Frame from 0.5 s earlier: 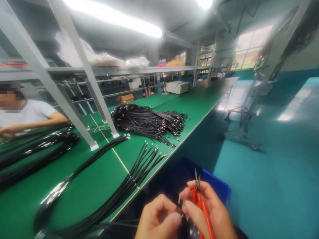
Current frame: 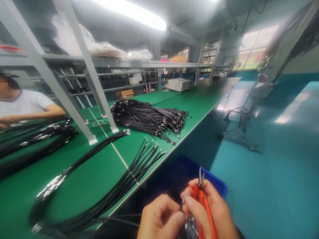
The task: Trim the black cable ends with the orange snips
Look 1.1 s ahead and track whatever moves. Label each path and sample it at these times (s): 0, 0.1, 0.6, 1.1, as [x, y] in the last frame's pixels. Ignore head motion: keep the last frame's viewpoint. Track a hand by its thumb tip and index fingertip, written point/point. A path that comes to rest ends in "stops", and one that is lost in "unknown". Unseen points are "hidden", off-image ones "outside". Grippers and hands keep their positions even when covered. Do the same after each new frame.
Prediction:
orange snips: [201, 194] [199, 194] [193, 198] [191, 199]
black cable: [181, 206] [181, 208] [173, 207] [169, 209]
left hand: [206, 214]/[202, 222] [205, 215]/[202, 222] [202, 210]/[198, 210] [193, 195]/[194, 203]
right hand: [204, 193]/[212, 187] [203, 193]/[210, 187] [199, 198]/[204, 193] [198, 200]/[202, 194]

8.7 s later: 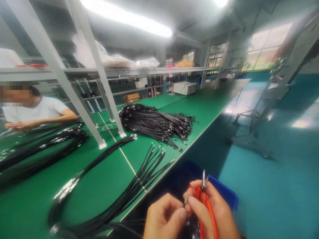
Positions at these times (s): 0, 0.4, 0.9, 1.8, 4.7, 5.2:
orange snips: [203, 196] [201, 194] [196, 200] [191, 193] hidden hidden
black cable: [184, 204] [183, 205] [178, 207] [174, 203] [173, 195] [176, 195]
left hand: [209, 208]/[204, 218] [207, 210]/[203, 221] [204, 202]/[202, 210] [186, 197]/[193, 190] [194, 199]/[197, 206] [194, 198]/[199, 204]
right hand: [208, 194]/[213, 188] [206, 193]/[210, 186] [206, 204]/[209, 194] [203, 223]/[208, 193] unknown

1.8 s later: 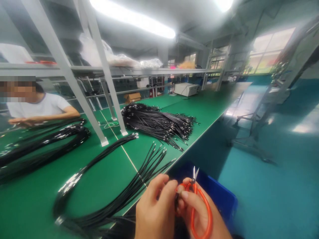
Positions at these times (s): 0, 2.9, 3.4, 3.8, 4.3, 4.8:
orange snips: [193, 188] hidden hidden hidden [215, 193] [206, 187]
black cable: [177, 198] [175, 191] [178, 191] [181, 192] [179, 203] hidden
black cable: hidden hidden hidden hidden [124, 208] [185, 185]
left hand: [188, 192]/[195, 186] [196, 196]/[199, 202] [196, 195]/[200, 201] [196, 193]/[200, 199] [173, 187]/[176, 185] [202, 188]/[206, 193]

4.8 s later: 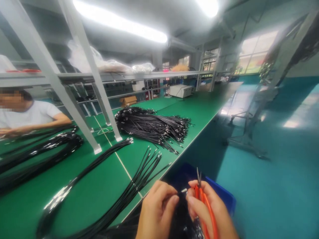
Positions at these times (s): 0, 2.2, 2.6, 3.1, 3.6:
orange snips: [200, 193] [188, 199] [189, 196] [188, 188] [193, 193]
black cable: [179, 193] [172, 206] [169, 202] [165, 197] [165, 199]
left hand: [197, 195]/[201, 200] [193, 201]/[191, 208] [188, 197]/[187, 204] [190, 201]/[187, 209] [189, 203]/[184, 212]
right hand: [208, 192]/[211, 185] [200, 208]/[200, 195] [198, 199]/[199, 190] [194, 185]/[197, 184] [194, 190]/[199, 186]

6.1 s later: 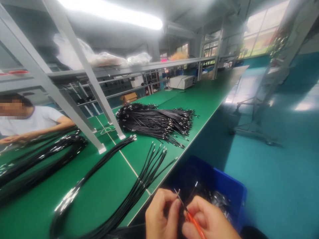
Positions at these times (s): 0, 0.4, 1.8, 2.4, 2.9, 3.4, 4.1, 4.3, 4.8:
orange snips: hidden hidden [204, 210] [203, 203] [202, 196] [189, 197] [199, 196] [197, 198] [205, 215]
black cable: [177, 196] [181, 196] [182, 203] [184, 205] [186, 205] [181, 213] [188, 207] [186, 206] [180, 202]
left hand: [197, 199]/[201, 205] [200, 198]/[205, 203] [200, 203]/[202, 215] [199, 204]/[204, 217] [204, 207]/[203, 220] [204, 214]/[198, 223] [208, 208]/[205, 217] [208, 206]/[204, 217] [205, 205]/[199, 214]

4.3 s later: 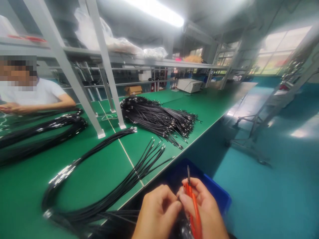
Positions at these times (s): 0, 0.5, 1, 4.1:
orange snips: [190, 193] [196, 209] hidden [195, 188]
black cable: [178, 199] [173, 194] [176, 198] hidden
left hand: [198, 202]/[194, 211] [197, 200]/[189, 207] [195, 202]/[192, 212] [200, 194]/[197, 202]
right hand: [199, 190]/[204, 184] [224, 214]/[208, 205] unknown

